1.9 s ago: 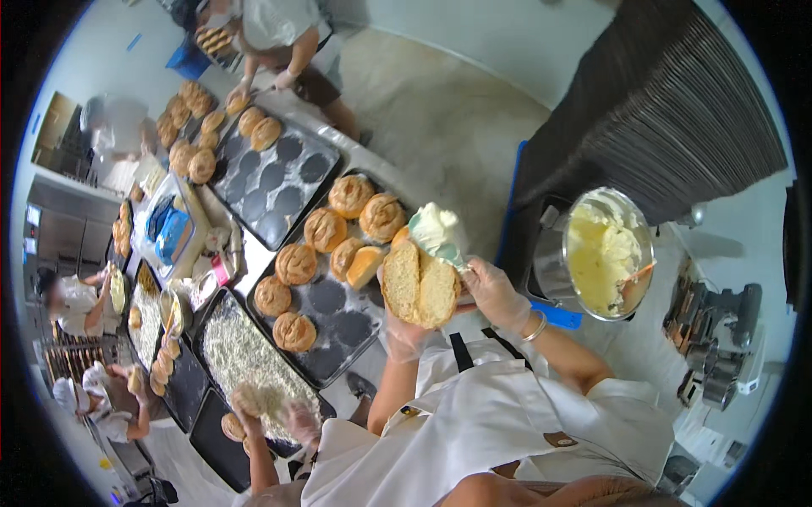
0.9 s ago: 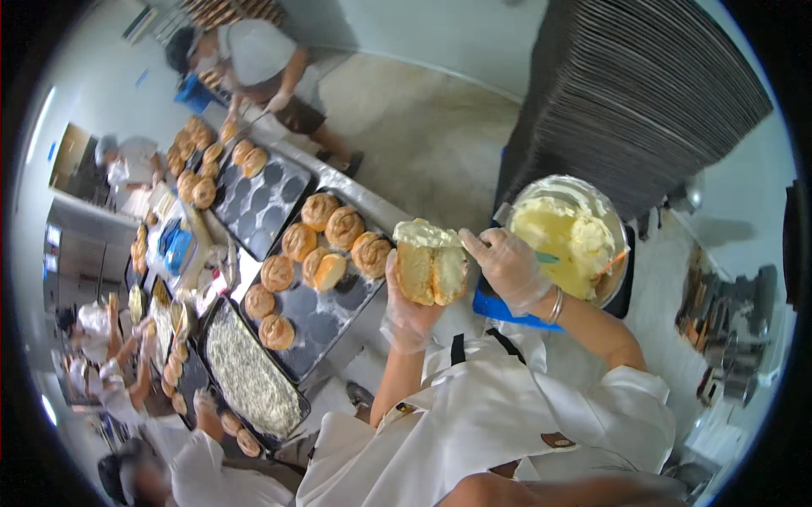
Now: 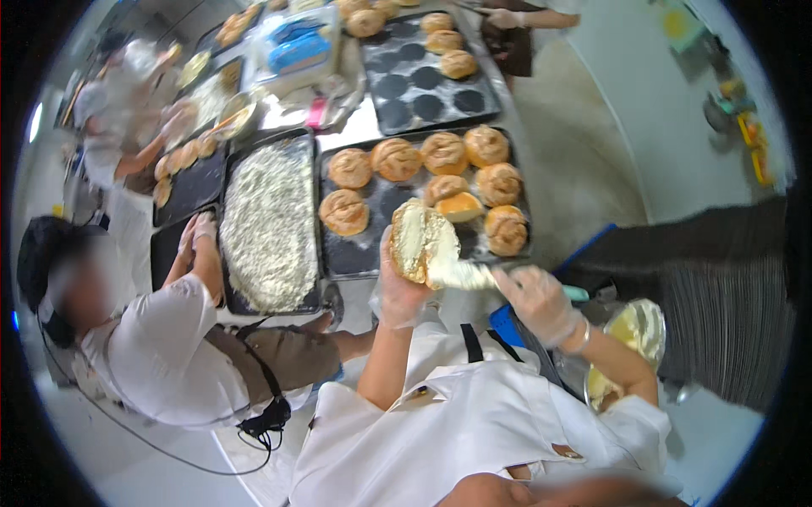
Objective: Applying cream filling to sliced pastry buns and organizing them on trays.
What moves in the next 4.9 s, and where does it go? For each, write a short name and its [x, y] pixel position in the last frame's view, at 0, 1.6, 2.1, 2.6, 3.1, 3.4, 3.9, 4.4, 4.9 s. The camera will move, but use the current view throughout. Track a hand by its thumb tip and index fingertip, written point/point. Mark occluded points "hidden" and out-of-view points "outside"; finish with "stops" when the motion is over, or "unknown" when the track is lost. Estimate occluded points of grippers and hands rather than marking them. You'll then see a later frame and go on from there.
teal spatula: [501, 281] [466, 199] [449, 188] [526, 223] [613, 350] [599, 328] [632, 356] [575, 336] [540, 274]
sliced golden bun: [422, 242] [281, 225] [281, 225] hidden hidden hidden hidden hidden hidden
sliced golden bun: [453, 199] [431, 214] [424, 209] [488, 264] [564, 310] [589, 316] [617, 317] [557, 293] [260, 233]
left hand: [391, 231]/[418, 215] [409, 202]/[413, 201] [412, 186]/[421, 190] [497, 296]/[497, 251] [564, 335]/[569, 306] [578, 344]/[596, 309] [616, 292]/[632, 301] [530, 296]/[549, 273] [269, 217]/[261, 212]
right hand: [518, 293]/[500, 273] [454, 223]/[468, 205] [438, 199]/[448, 193] [514, 243]/[518, 240] [607, 357]/[606, 356] [594, 329]/[591, 329] [627, 362]/[633, 356] [576, 345]/[576, 328] [539, 279]/[533, 276]

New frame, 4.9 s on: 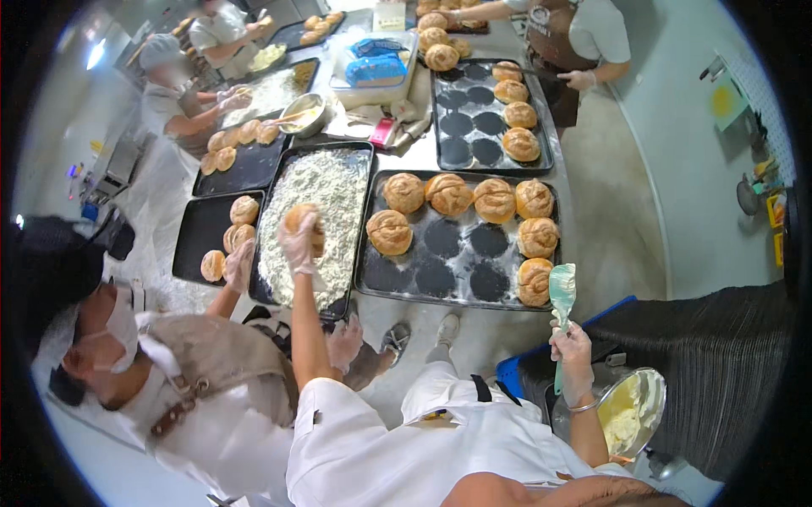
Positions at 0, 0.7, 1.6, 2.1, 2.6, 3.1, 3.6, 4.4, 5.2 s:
teal spatula: [561, 323] [414, 248] [614, 400] [594, 385] [617, 407] [531, 340] [450, 273] [417, 227] [585, 322]
sliced golden bun: [303, 229] [304, 247] hidden hidden hidden hidden hidden hidden hidden
sliced golden bun: [390, 232] [393, 242] [592, 358] [595, 362] [627, 360] [497, 294] [387, 258] [305, 241] hidden
sliced golden bun: [403, 193] [403, 193] [403, 193] [403, 193] [403, 193] [403, 193] [403, 193] [396, 194] [555, 305]
left hand: [316, 216]/[308, 209] [398, 224]/[385, 228] [586, 358]/[598, 354] [588, 343]/[600, 347] [614, 370]/[622, 345] [465, 276]/[499, 272] [385, 273]/[387, 250] [388, 179]/[386, 181] [550, 349]/[562, 313]
right hand: [560, 327]/[554, 324] [409, 241]/[408, 244] [609, 409]/[610, 405] [588, 386]/[587, 389] [611, 411]/[615, 405] [538, 347]/[533, 340] [454, 277]/[447, 284] [413, 220]/[415, 218] [579, 327]/[587, 317]

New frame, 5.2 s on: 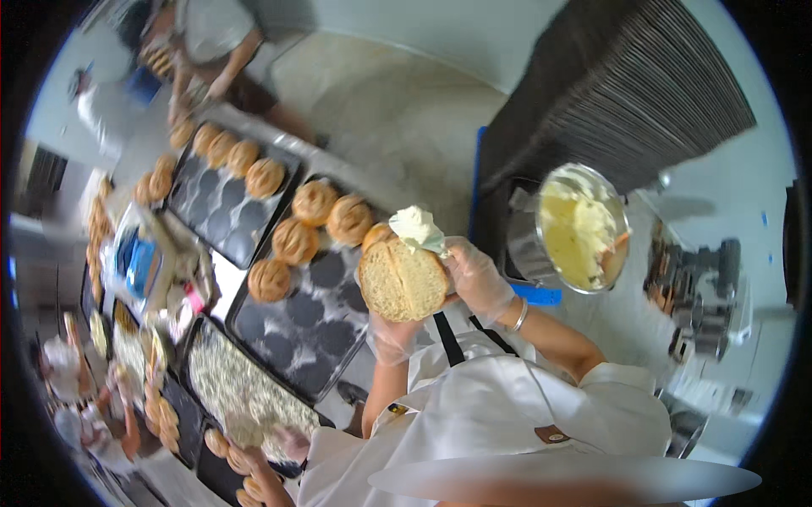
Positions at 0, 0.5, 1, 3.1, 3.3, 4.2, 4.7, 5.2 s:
teal spatula: [441, 251] [604, 229] [544, 229] [567, 232] [562, 228] [558, 270] [422, 335] [368, 269]
sliced golden bun: [402, 279] [532, 233] [517, 245] hidden hidden hidden hidden hidden
sliced golden bun: [269, 280] [269, 280] [269, 280] [519, 257] [536, 256] [566, 262] [351, 374] [245, 406]
left hand: [444, 302]/[420, 266] [496, 222]/[521, 211] [524, 254]/[495, 222] [479, 267]/[491, 249] [486, 267]/[494, 247] [494, 276]/[492, 241] [324, 363]/[328, 332] [253, 391]/[242, 409]
right hand: [442, 261]/[439, 247] [603, 241]/[602, 218] [548, 248]/[539, 224] [565, 255]/[563, 248] [562, 244]/[561, 241] [554, 275]/[554, 269] [428, 335]/[418, 333] [362, 271]/[363, 276]

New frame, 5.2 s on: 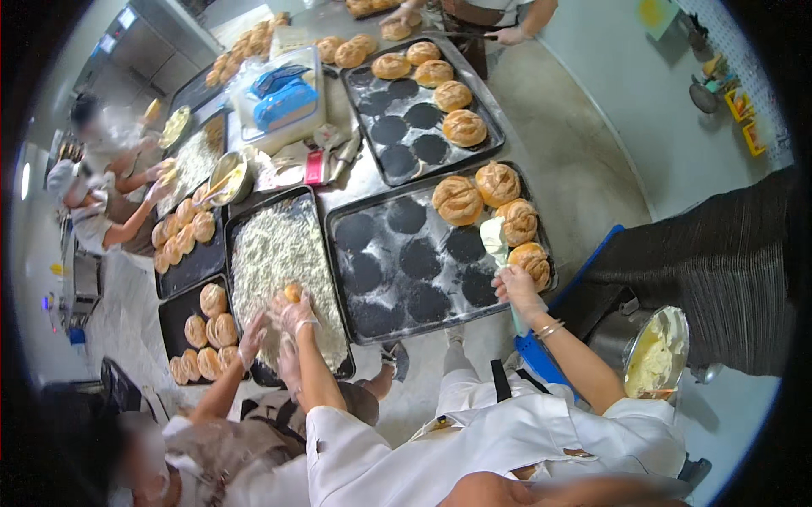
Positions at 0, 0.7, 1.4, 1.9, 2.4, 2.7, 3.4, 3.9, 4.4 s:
teal spatula: [505, 273] [484, 234] [647, 361] [639, 346] [648, 380] [597, 347] [397, 279] [487, 284] [559, 300]
sliced golden bun: [457, 200] [455, 223] [590, 346] [606, 339] [619, 327] [550, 319] [363, 301] [266, 277] [286, 272]
left hand: [300, 289]/[274, 296] [451, 203]/[448, 207] [582, 326]/[599, 330] [595, 323]/[608, 322] [619, 342]/[612, 303] [516, 315]/[542, 299] [322, 299]/[345, 275] [262, 270]/[265, 263] [433, 254]/[431, 249]
right hand: [501, 270]/[496, 274] [481, 229]/[478, 227] [638, 368]/[638, 368] [637, 349]/[630, 355] [647, 380]/[650, 375] [600, 351]/[601, 346] [407, 285]/[399, 282] [483, 285]/[482, 293] [563, 292]/[558, 291]

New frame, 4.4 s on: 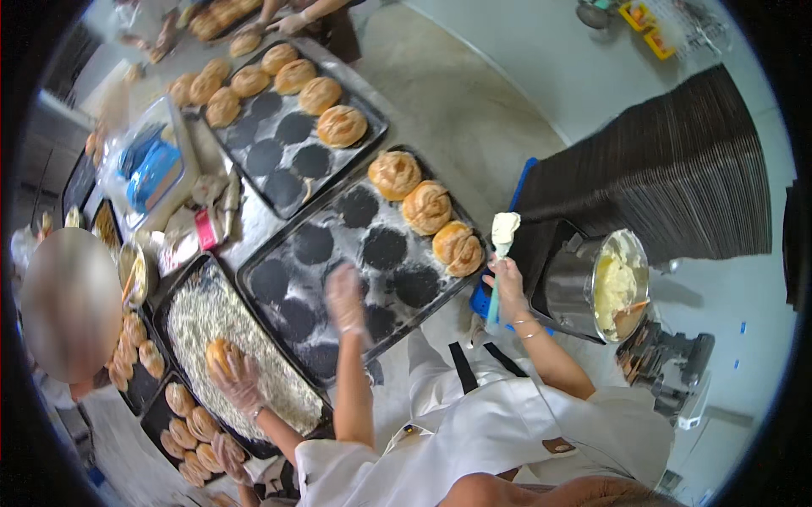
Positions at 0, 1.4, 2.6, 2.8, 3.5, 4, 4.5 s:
teal spatula: [497, 266] [609, 286] [499, 334] [445, 359] [480, 248] [457, 225] [551, 283]
sliced golden bun: [457, 248] [571, 293] [438, 351] [390, 370] [239, 367] hidden hidden
sliced golden bun: [426, 207] [426, 207] [426, 207] [426, 207] [426, 207] [437, 218] [538, 293]
left hand: [352, 274]/[348, 268] [538, 279]/[565, 265] [397, 363]/[411, 331] [350, 382]/[357, 353] [294, 290]/[283, 285] [418, 197]/[407, 209] [500, 272]/[503, 258]
right hand: [499, 257]/[493, 257] [606, 296]/[609, 284] [501, 332]/[493, 333] [453, 361]/[442, 363] [478, 233]/[474, 231] [455, 217]/[450, 219] [550, 280]/[536, 272]

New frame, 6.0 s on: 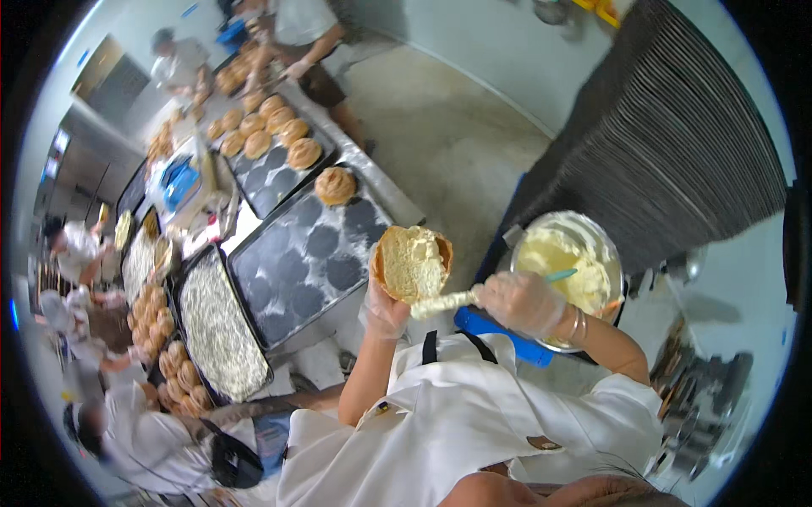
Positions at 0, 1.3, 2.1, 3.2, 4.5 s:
teal spatula: [488, 294] [360, 230] [360, 210] [497, 299] [381, 254]
sliced golden bun: [411, 264] [209, 320] [198, 299] hidden hidden
sliced golden bun: [335, 186] [335, 186] [330, 213] [420, 262] [205, 331]
left hand: [373, 252]/[404, 239] [225, 315]/[208, 321] [316, 201]/[326, 201] [387, 252]/[412, 235] [217, 325]/[200, 329]
right hand: [488, 295]/[493, 295] [352, 227]/[354, 236] [355, 209]/[354, 212] [500, 301]/[489, 284] [380, 259]/[381, 260]

